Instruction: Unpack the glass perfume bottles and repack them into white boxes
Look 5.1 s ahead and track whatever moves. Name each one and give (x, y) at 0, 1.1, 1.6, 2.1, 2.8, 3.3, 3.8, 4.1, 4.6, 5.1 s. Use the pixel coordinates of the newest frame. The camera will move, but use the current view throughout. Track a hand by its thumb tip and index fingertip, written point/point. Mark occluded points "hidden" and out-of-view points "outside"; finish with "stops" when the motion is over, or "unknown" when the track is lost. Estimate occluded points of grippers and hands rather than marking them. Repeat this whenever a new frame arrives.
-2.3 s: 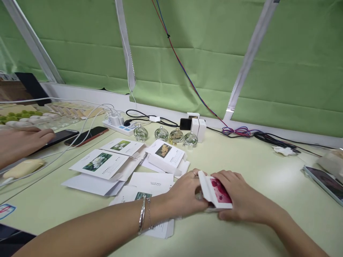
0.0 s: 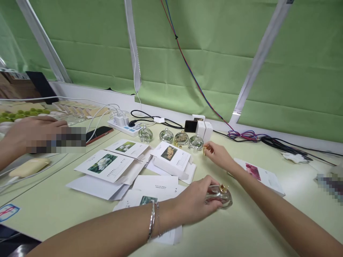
white perfume box with pink flower print: (258, 176) (258, 176) (258, 176) (258, 176) (258, 176) (258, 176) (258, 176) (258, 176) (258, 176) (249, 175)
round pink glass perfume bottle: (220, 196) (222, 202) (226, 205) (229, 219) (217, 200) (227, 158) (210, 146) stops
left hand: (220, 205)/(219, 191) (224, 210)/(221, 195) (233, 225)/(227, 200) (234, 241)/(233, 208) (223, 214)/(212, 190) (218, 215)/(211, 183) (216, 216)/(211, 183) (217, 218)/(212, 183) (216, 216)/(212, 183) (217, 213)/(213, 184)
right hand: (208, 148)/(205, 147) (221, 189)/(231, 199) (231, 194)/(238, 202) (229, 142)/(228, 147) (226, 202)/(217, 189) (228, 158)/(225, 157) (213, 144)/(212, 141) (205, 152)/(203, 148) (208, 155)/(203, 151) (247, 183)/(246, 161)

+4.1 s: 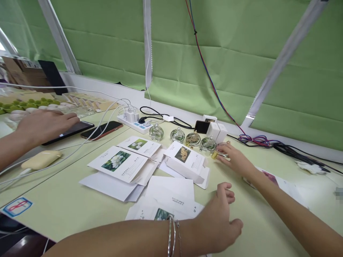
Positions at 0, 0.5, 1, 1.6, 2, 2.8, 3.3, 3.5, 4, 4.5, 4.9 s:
white perfume box with pink flower print: (274, 183) (274, 183) (270, 184) (266, 196) (269, 208) (334, 217) (334, 217) (334, 217) outside (264, 192) (260, 188)
white cardboard insert: hidden hidden hidden hidden (253, 197) (260, 204) (237, 177) (229, 170) stops
left hand: (241, 229)/(232, 190) (240, 227)/(231, 190) (241, 224)/(233, 191) (235, 204)/(232, 192) (249, 208)/(251, 206) (242, 218)/(237, 188) (243, 228)/(247, 206) (242, 227)/(244, 201) (253, 224)/(245, 199) (255, 208)/(245, 187) (251, 200)/(240, 186)
right hand: (220, 155)/(217, 150) (222, 158)/(216, 154) (264, 191)/(262, 167) (250, 205)/(259, 174) (251, 210)/(252, 181) (251, 233)/(234, 202) (230, 196)/(221, 176) (247, 193)/(241, 167) outside/(291, 164) (270, 196)/(259, 181) (267, 188)/(252, 175)

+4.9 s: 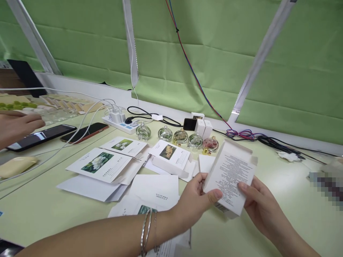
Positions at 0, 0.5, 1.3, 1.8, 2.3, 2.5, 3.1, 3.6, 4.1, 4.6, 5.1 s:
white perfume box with pink flower print: (230, 178) (235, 175) (216, 167) (215, 163) (222, 171) stops
white perfume box with pink flower print: (200, 128) (200, 128) (200, 128) (200, 128) (200, 129) (199, 126) (272, 232) (266, 243) outside outside outside
left hand: (223, 190)/(218, 179) (214, 179)/(207, 172) (223, 198)/(218, 191) (224, 204)/(219, 195) (221, 207)/(218, 195) (220, 209)/(219, 197) (221, 192)/(218, 187) (190, 250)/(198, 233) outside/(209, 232) outside/(255, 225) outside
right hand: (239, 179)/(229, 167) (244, 177)/(233, 170) (226, 177)/(216, 175) (225, 179)/(217, 168) (200, 131)/(197, 121) (196, 125)/(197, 119) (303, 255)/(255, 188) (270, 243)/(269, 206) outside/(269, 229) outside/(249, 227) outside/(241, 236)

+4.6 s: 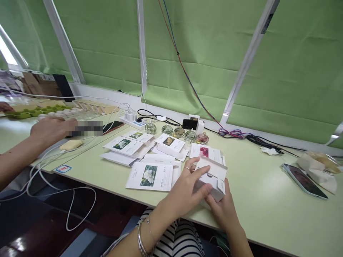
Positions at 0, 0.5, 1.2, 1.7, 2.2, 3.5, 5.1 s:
white perfume box with pink flower print: (211, 180) (213, 195) (213, 206) (216, 208) (257, 195) (250, 192) (250, 192)
white cardboard insert: hidden (214, 203) (199, 219) (203, 222) (218, 200) (207, 188) (209, 185)
yellow-gold bottle cap: hidden hidden hidden hidden (197, 195) (190, 202) (230, 121)
left hand: (208, 185)/(209, 169) (209, 206)/(209, 200) (200, 204)/(206, 204) (206, 209)/(206, 202) (200, 199)/(203, 190) (192, 210)/(197, 202) (204, 210)/(202, 196)
right hand: (206, 188)/(211, 177) (203, 215)/(204, 178) (220, 228)/(208, 188) (223, 235)/(213, 191) (260, 211)/(252, 179) (216, 185)/(210, 180) (223, 127)/(224, 127)

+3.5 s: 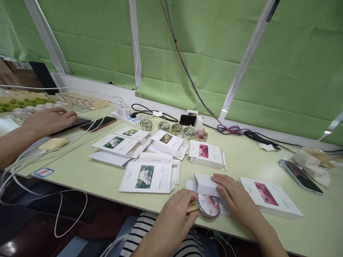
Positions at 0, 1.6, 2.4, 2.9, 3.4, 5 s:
yellow-gold bottle cap: (192, 207) (235, 117) (206, 141) stops
left hand: (193, 213)/(198, 205) (207, 213)/(203, 198) (208, 214)/(204, 197) (207, 216)/(204, 198) (207, 219)/(203, 198) (209, 219)/(203, 200)
right hand: (218, 186)/(211, 179) (226, 123)/(226, 124) (214, 142)/(206, 144) (204, 158)/(200, 141) (198, 151)/(196, 145) (222, 133)/(224, 138)

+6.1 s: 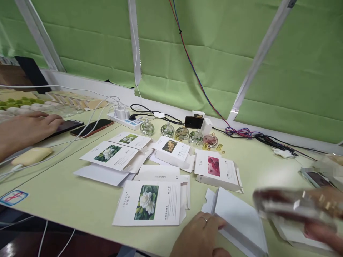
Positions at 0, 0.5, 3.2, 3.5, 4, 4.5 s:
white perfume box with pink flower print: (297, 232) (297, 232) (231, 222) (227, 216) (223, 215) (223, 216)
round pink glass perfume bottle: (230, 177) (229, 143) (229, 146) stops
white perfume box: (206, 126) (206, 126) (206, 126) (206, 126) (206, 126) (216, 146)
left hand: (223, 253)/(224, 229) (217, 248)/(225, 236) outside outside/(234, 234) outside/(229, 213) (223, 224)/(226, 214)

